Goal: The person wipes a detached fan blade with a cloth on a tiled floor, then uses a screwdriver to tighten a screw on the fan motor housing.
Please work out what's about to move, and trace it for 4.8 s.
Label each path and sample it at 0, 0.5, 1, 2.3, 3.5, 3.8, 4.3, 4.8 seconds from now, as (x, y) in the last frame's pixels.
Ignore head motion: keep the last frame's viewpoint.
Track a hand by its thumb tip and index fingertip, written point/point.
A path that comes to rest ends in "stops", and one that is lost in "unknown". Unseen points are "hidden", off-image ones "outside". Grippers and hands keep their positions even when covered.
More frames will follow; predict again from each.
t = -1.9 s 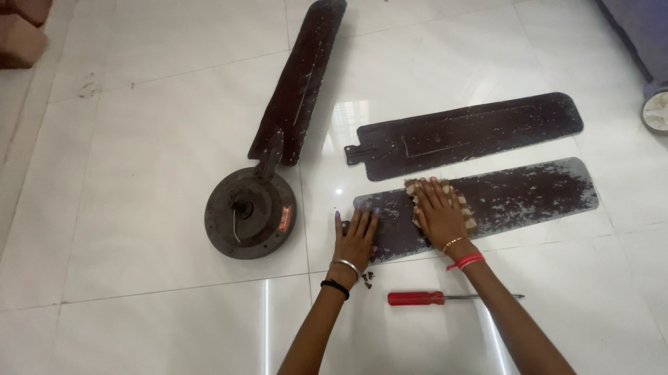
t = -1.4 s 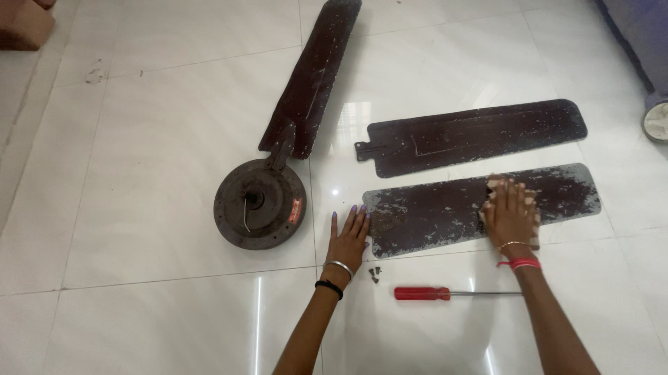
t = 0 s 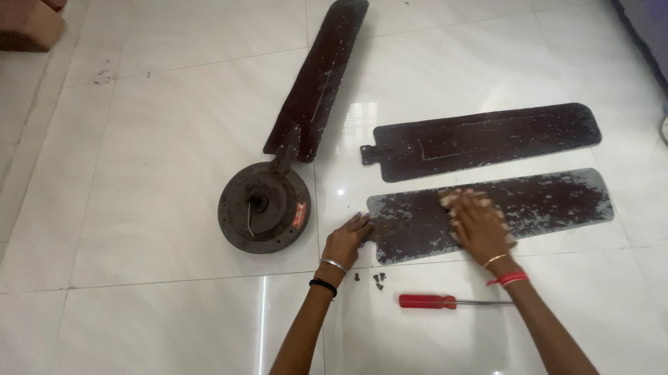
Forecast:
brown striped cloth: (476, 217) (417, 204) (449, 217) (461, 219) (493, 205) (503, 208) (485, 204) (566, 239)
left hand: (357, 242)/(371, 225) (362, 242)/(360, 217) (359, 240)/(358, 218) (358, 241)/(356, 220) (359, 242)/(354, 220) (357, 239)/(352, 219) (349, 233)/(351, 225) (352, 235)/(349, 214)
right hand: (455, 222)/(454, 197) (407, 211)/(387, 203) (428, 221)/(419, 205) (439, 227)/(437, 203) (470, 213)/(473, 188) (480, 206)/(491, 184) (461, 214)/(464, 189) (536, 231)/(554, 213)

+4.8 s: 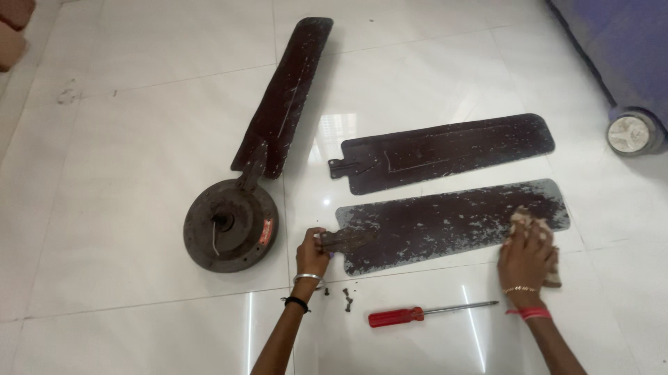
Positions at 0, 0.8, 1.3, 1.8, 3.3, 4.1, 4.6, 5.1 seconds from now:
brown striped cloth: (534, 248) (493, 260) stops
fan blade with heavily chipped paint: (449, 225) (429, 218) (423, 224) (425, 223) (415, 214) (421, 206) (409, 213) (400, 204)
round fan motor with one attached blade: (231, 225) (231, 225) (254, 212) (248, 216) stops
small dark screw: (349, 300) (349, 300) (349, 300) (349, 300) (349, 300) (349, 274) (285, 200) (280, 206)
left hand: (327, 253)/(324, 232) (299, 233)/(304, 229) (226, 235)/(229, 235) (235, 245)/(241, 247) (307, 236)/(318, 235) (320, 213)/(326, 221) (310, 210)/(324, 224) (308, 213)/(322, 209)
right hand: (507, 240)/(522, 222) (420, 232)/(398, 216) (403, 235)/(385, 214) (408, 235)/(393, 214) (378, 254)/(367, 233) (358, 271)/(354, 268) (299, 202)/(296, 195) (295, 206)/(289, 201)

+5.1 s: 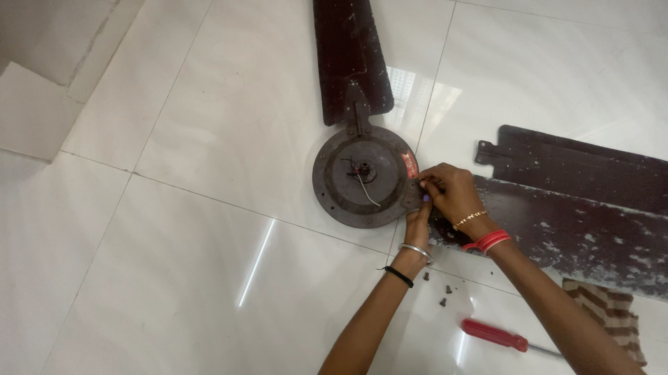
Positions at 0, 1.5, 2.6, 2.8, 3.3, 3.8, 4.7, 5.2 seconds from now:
small dark screw: (448, 290) (448, 290) (448, 290) (448, 290) (448, 290) (452, 258) (413, 196) (413, 196)
left hand: (427, 195)/(439, 195) (429, 203)/(437, 199) (430, 202)/(438, 201) (429, 203)/(439, 203) (429, 197)/(420, 221) (426, 204)/(433, 207) (442, 212)/(452, 214) (438, 211)/(447, 218)
right hand: (424, 185)/(419, 176) (408, 186)/(427, 188) (411, 187)/(421, 181) (406, 182)/(428, 192) (467, 287)/(471, 286) (454, 261)/(461, 258) (422, 196)/(411, 191) (421, 196)/(413, 191)

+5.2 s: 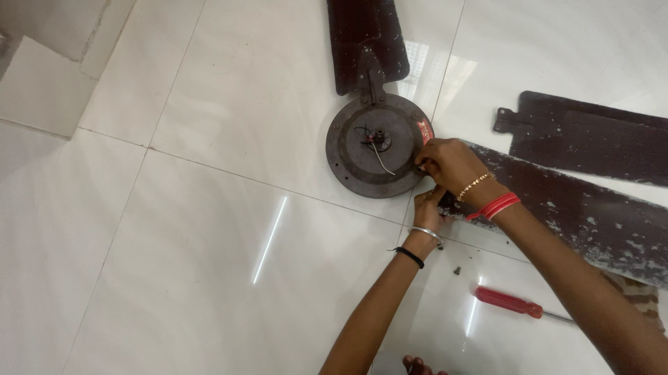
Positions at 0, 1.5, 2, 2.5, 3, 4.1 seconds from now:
fan blade with heavily chipped paint: (564, 208) (562, 202) (562, 205) (559, 202) (563, 205) (565, 222)
red-handled screwdriver: (541, 311) (541, 311) (541, 311) (541, 311) (541, 311) (563, 301)
left hand: (445, 182)/(454, 189) (442, 187)/(452, 192) (443, 185)/(452, 187) (439, 188)/(452, 191) (436, 182)/(446, 193) (415, 191)/(418, 190)
right hand: (427, 166)/(419, 161) (430, 181)/(422, 163) (423, 158)/(428, 155) (416, 168)/(436, 175) (430, 171)/(441, 188) (533, 305)/(539, 288)

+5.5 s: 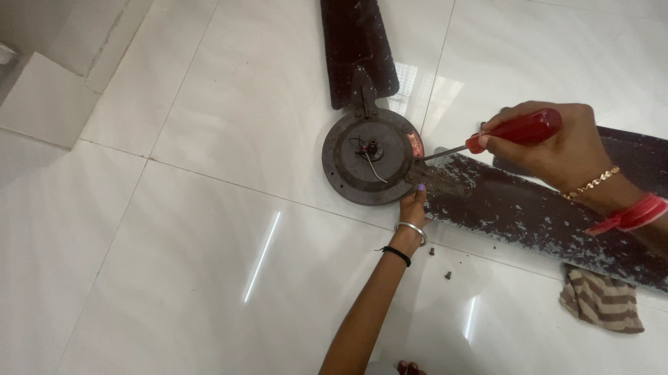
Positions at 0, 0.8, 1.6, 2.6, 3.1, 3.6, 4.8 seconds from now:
fan blade with heavily chipped paint: (548, 216) (545, 216) (546, 218) (562, 224) (577, 239) stops
red-handled screwdriver: (480, 143) (481, 140) (461, 170) (461, 135) (462, 145) (466, 148) (464, 136)
left hand: (423, 185)/(435, 191) (424, 187)/(433, 194) (423, 186)/(434, 192) (438, 182)/(420, 163) (472, 144)/(461, 130) (490, 140)/(471, 122) (485, 129)/(481, 106)
right hand: (487, 147)/(492, 130) (487, 144)/(492, 131) (456, 182)/(456, 162) (447, 117)/(470, 129) (493, 127)/(473, 105) (467, 118)/(510, 110) (487, 123)/(495, 103)

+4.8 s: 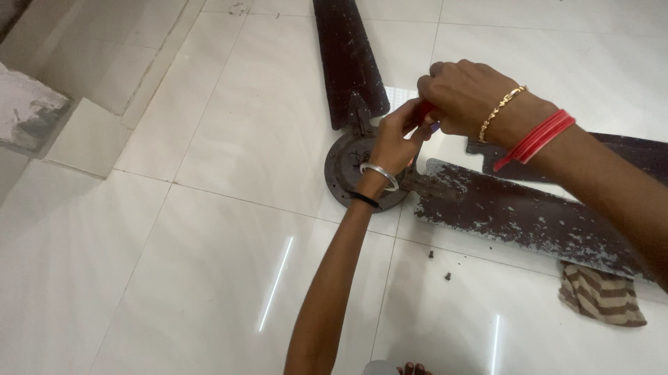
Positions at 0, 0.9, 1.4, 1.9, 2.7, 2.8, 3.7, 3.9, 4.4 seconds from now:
red-handled screwdriver: (421, 127) (420, 125) (418, 125) (428, 128) (439, 136) (438, 135) (420, 136) (420, 123) (424, 130)
left hand: (438, 120)/(434, 103) (437, 126)/(427, 94) (427, 119)/(425, 105) (449, 126)/(428, 107) (441, 130)/(447, 120) (443, 125)/(447, 107) (437, 123)/(424, 114) (427, 114)/(426, 104) (445, 130)/(427, 104)
right hand: (438, 115)/(443, 98) (413, 108)/(443, 89) (424, 114)/(426, 87) (424, 103)/(466, 106) (443, 122)/(463, 107) (440, 119)/(459, 107) (420, 119)/(439, 104) (426, 114)/(425, 96) (419, 113)/(450, 96)

